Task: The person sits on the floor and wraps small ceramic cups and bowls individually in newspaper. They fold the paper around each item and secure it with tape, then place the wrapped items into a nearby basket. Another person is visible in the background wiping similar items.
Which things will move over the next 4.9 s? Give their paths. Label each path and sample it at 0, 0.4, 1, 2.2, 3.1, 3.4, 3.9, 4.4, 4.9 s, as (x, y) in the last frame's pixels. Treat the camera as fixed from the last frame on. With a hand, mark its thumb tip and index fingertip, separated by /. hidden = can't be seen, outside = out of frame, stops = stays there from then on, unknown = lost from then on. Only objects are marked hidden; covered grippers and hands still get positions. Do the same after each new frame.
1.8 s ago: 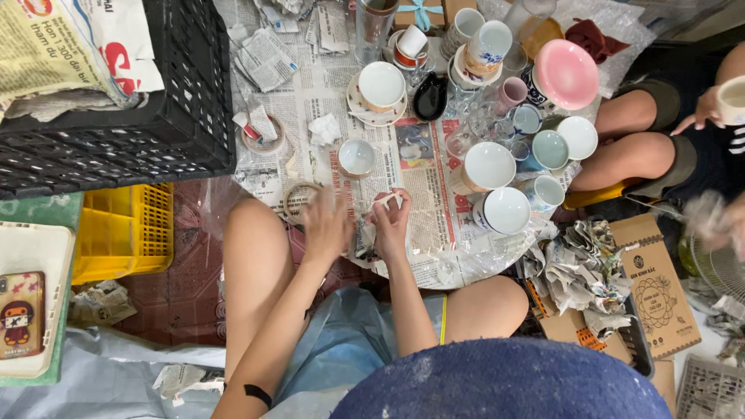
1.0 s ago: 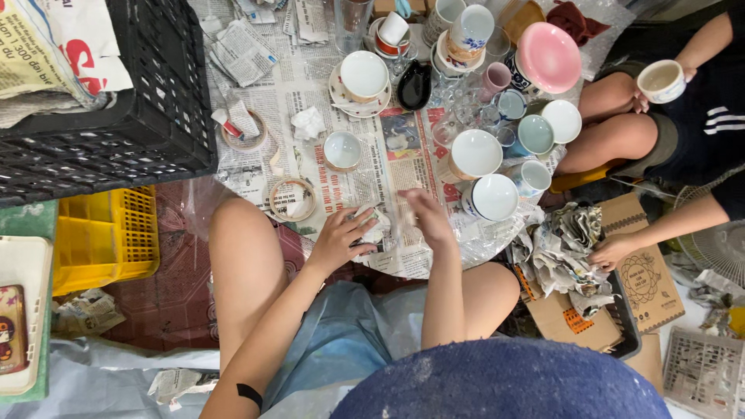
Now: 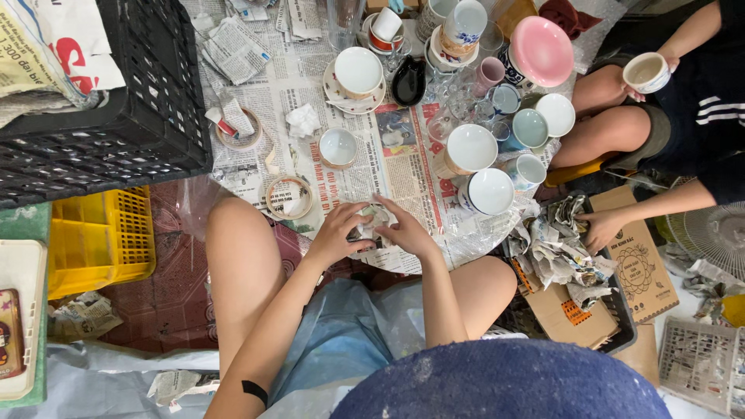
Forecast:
left hand: (370, 244)/(367, 220) (371, 245)/(365, 223) (373, 245)/(366, 224) (373, 242)/(367, 226) (374, 240)/(366, 225) (374, 239)/(366, 224) (376, 250)/(364, 205) (367, 252)/(370, 208) (348, 221)/(355, 214)
right hand: (378, 231)/(376, 199) (379, 225)/(389, 195) (375, 223)/(395, 200) (391, 243)/(391, 240) (390, 244)/(391, 241) (389, 245)/(387, 239) (401, 236)/(407, 221) (378, 219)/(379, 202) (384, 235)/(394, 214)

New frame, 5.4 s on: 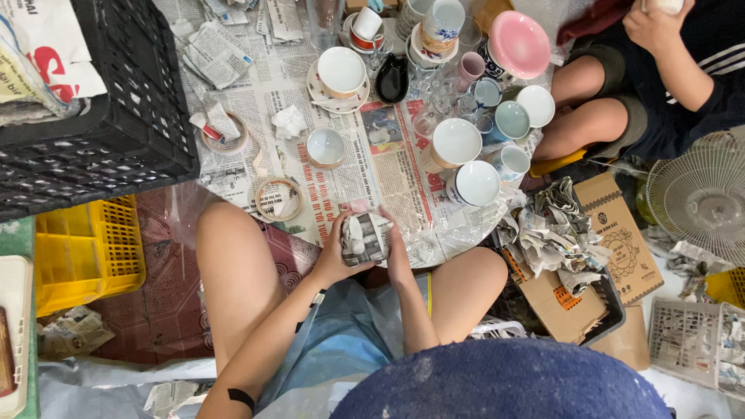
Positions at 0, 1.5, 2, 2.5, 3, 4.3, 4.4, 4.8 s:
newspaper-wrapped cup bundle: (364, 237) (397, 87) outside outside stops
small ceramic cup with pale blue inside: (325, 147) (325, 147) (325, 147) (325, 147) (342, 177) (359, 219) (358, 220) (360, 226)
left hand: (376, 264)/(351, 209) (362, 145)/(352, 116) (362, 104)/(360, 91) (275, 132)/(266, 115) (304, 161)/(296, 133) (349, 239)/(355, 199) (355, 242)/(354, 198) (352, 246)/(359, 202)
right hand: (395, 225)/(380, 210) (415, 95)/(414, 88) outside (366, 70)/(368, 62) (341, 200)/(343, 192) (353, 240)/(360, 227) (357, 236)/(366, 217) (371, 223)/(375, 217)

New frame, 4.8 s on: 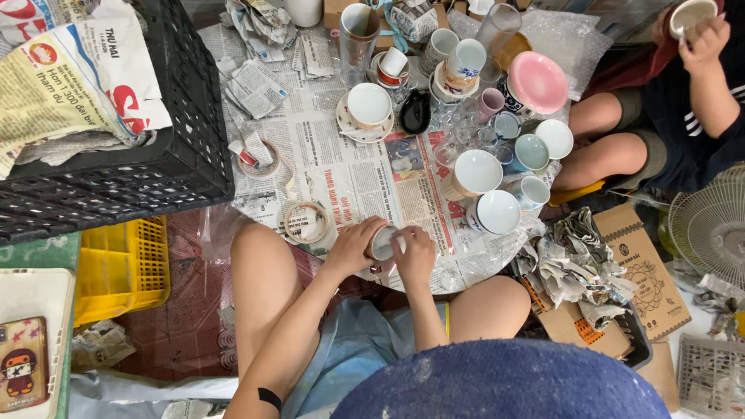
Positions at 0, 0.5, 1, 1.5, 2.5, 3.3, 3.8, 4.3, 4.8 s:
small ceramic cup with pale blue inside: (384, 243) (377, 233) (368, 220) (363, 221) (354, 224) (370, 238) stops
green newspaper piece with red headline: hidden hidden hidden hidden hidden hidden hidden outside (524, 343)
left hand: (375, 263)/(384, 221) (364, 244)/(370, 213) (380, 244)/(355, 202) (368, 242)/(343, 195) (124, 111)/(84, 111) (530, 364)/(532, 358) (508, 397)/(510, 392) (497, 407)/(502, 400) (503, 348)/(506, 348)
right hand: (394, 241)/(398, 235) (361, 244)/(365, 237) (407, 181)/(413, 181) (348, 206)/(349, 193) (337, 234)/(353, 199) outside outside outside (511, 378)/(516, 374)

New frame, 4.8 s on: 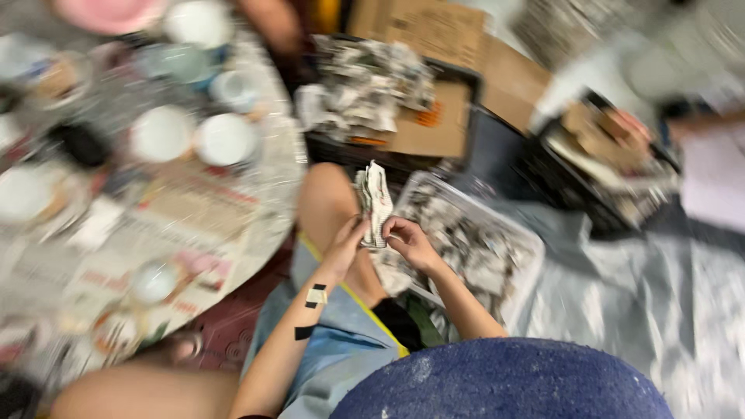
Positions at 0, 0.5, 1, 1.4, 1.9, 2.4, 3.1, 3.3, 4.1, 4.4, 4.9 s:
small ceramic cup with pale blue inside: (156, 282) (156, 282) (156, 282) (156, 282) (156, 282) (156, 282) (156, 282) (156, 282) (156, 282) (156, 282) (169, 273)
green newspaper piece with red headline: (374, 205) (179, 274) (168, 310) (167, 298) (173, 302) (178, 316) (188, 281) (208, 269) (214, 236) (197, 241) (213, 230)
left hand: (363, 225)/(371, 219) (237, 275)/(228, 275) (213, 303)/(197, 298) (189, 312)/(180, 306) (191, 309)/(174, 308) (212, 301)/(202, 299) (227, 291)/(224, 290) (265, 308)/(271, 326) (283, 230)/(290, 205) (277, 255)/(267, 231) (203, 265)/(142, 257)
right hand: (386, 241)/(384, 235) (256, 260)/(250, 238) (255, 265)/(252, 263) (269, 245)/(269, 243) (272, 245)/(270, 245) (268, 269)/(266, 261) (291, 228)/(285, 227) (298, 228)/(291, 228) (288, 280)/(297, 292) (274, 245)/(269, 218) (261, 260)/(257, 216)

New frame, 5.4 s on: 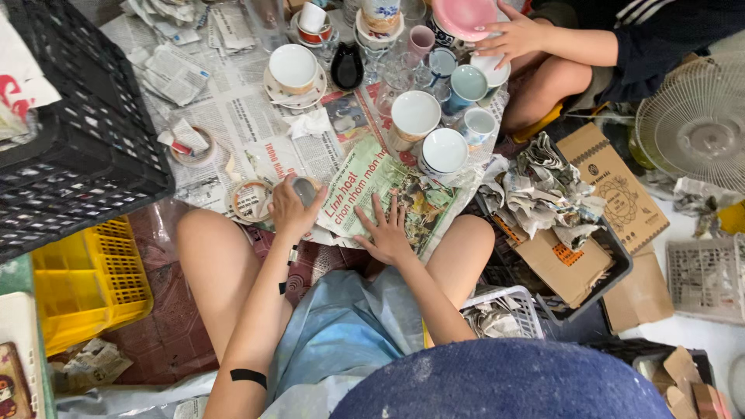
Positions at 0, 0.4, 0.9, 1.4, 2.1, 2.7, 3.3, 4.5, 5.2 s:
small ceramic cup with pale blue inside: (305, 191) (307, 183) (319, 194) (331, 204) stops
green newspaper piece with red headline: (387, 196) (377, 201) (340, 198) stops
newspaper piece with red SAIGON lettering: hidden hidden hidden (476, 403) (456, 274) (310, 227) (265, 222) (452, 273) (441, 296)
left hand: (331, 195)/(294, 172) (329, 187)/(294, 164) (364, 229)/(363, 184) (458, 300)/(477, 293) (447, 263)/(450, 248) (292, 225)/(286, 211) (254, 221)/(251, 207) (451, 279)/(452, 263) (443, 284)/(437, 259)
right hand: (355, 237)/(356, 207) (374, 235)/(351, 223) (508, 295)/(514, 283) (462, 378)/(458, 380) (472, 257)/(469, 251) (342, 218)/(346, 207) (374, 219)/(374, 188) (466, 403)/(469, 405) (540, 321)/(544, 317)

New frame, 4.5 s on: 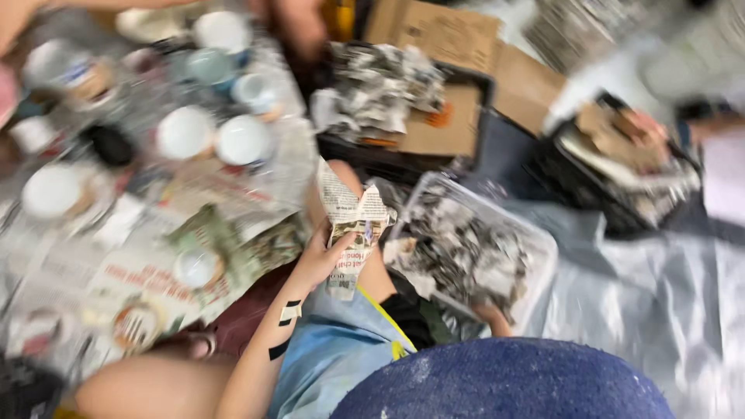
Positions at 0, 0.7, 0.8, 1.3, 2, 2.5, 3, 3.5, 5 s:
newspaper piece with red SAIGON lettering: (353, 227) (368, 247) (338, 262) (162, 306) (142, 315) hidden hidden hidden hidden
black-and-white newspaper piece: hidden (434, 222) (404, 211) (232, 289) (215, 292) (195, 303) (202, 284) (205, 322) (217, 350)
left hand: (352, 235)/(349, 217) (358, 238)/(343, 218) (318, 244)/(296, 223) (194, 312)/(171, 315) (188, 321)/(169, 321) (210, 312)/(185, 305) (181, 334)/(158, 330) (177, 333)/(181, 315) (199, 348)/(177, 326)
right hand: (469, 294)/(474, 292) (458, 199)/(460, 192) (417, 191)/(421, 184) (230, 249)/(239, 234) (275, 211)/(285, 216) (224, 316)/(228, 287) (259, 234)/(257, 229) (257, 281)/(246, 281) (234, 313)/(218, 301)

